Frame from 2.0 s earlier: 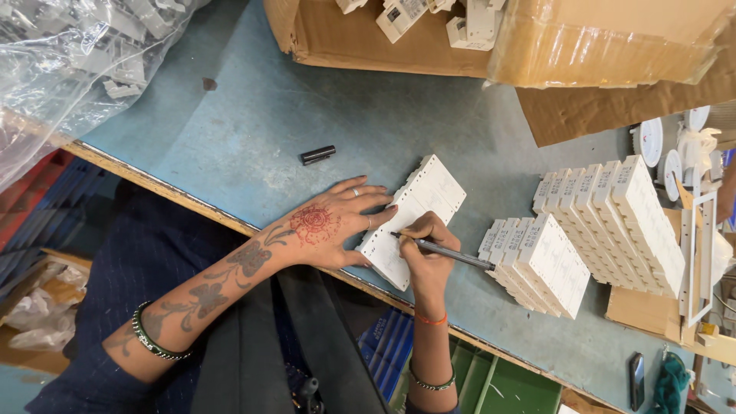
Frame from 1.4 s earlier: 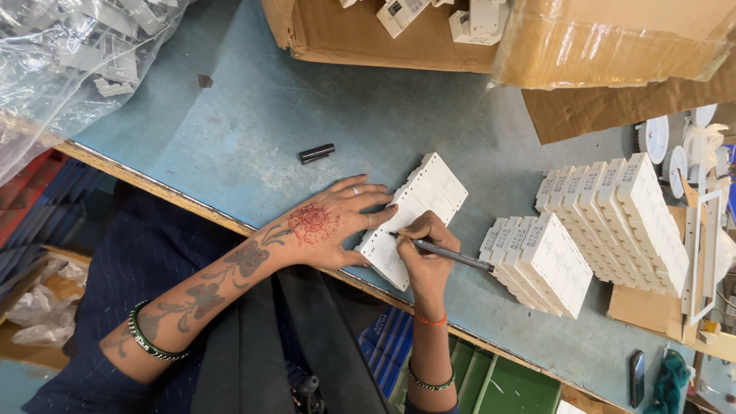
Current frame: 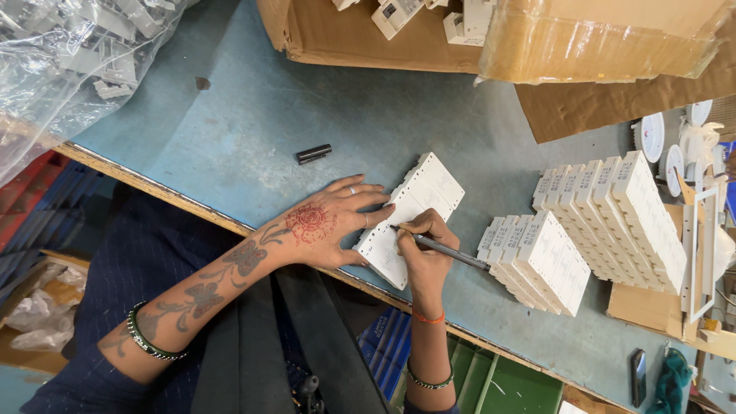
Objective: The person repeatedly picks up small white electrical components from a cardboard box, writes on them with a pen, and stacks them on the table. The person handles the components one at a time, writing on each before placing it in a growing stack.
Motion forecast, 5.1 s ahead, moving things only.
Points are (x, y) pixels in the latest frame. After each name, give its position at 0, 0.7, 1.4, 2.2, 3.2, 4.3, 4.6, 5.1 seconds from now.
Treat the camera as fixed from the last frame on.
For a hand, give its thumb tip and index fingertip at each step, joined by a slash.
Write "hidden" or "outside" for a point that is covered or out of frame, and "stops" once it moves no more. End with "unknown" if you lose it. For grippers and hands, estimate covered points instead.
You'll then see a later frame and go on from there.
black marker pen: (443, 248) (452, 230) (452, 231) (452, 229) (455, 230) (465, 211) stops
left hand: (366, 265)/(392, 209) (374, 271)/(393, 205) (373, 271)/(393, 208) (374, 271)/(393, 207) (374, 272)/(395, 207) (398, 253)/(407, 184) unknown
right hand: (402, 230)/(406, 235) (419, 217)/(420, 220) (414, 216)/(417, 221) (415, 213)/(416, 215) (421, 214)/(423, 218) (430, 197)/(430, 199) stops

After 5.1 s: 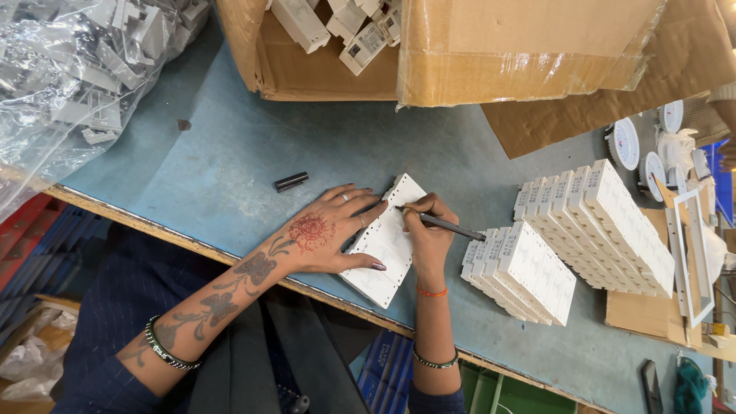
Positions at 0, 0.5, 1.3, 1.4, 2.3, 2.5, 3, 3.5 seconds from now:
black marker pen: (442, 223) (442, 223) (453, 219) (456, 211) stops
left hand: (378, 268)/(380, 203) (378, 269)/(381, 203) (394, 248)/(393, 182) stops
right hand: (407, 211)/(407, 212) (408, 209)/(408, 212) (421, 204)/(420, 205) (423, 197)/(423, 199) (417, 196)/(416, 197) stops

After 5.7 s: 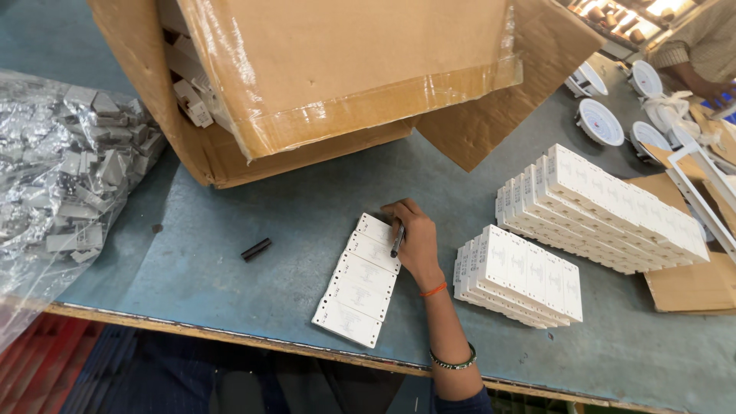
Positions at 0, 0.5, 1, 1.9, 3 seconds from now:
black marker pen: (398, 239) (397, 257) (399, 286) (577, 311) hidden
row of white electrical components: (360, 281) (355, 284) (335, 285) (511, 260) (544, 274)
right hand: (397, 225)/(385, 210) (396, 250)/(376, 221) (401, 269)/(394, 245) (591, 291)/(591, 260) (370, 307)/(377, 274)

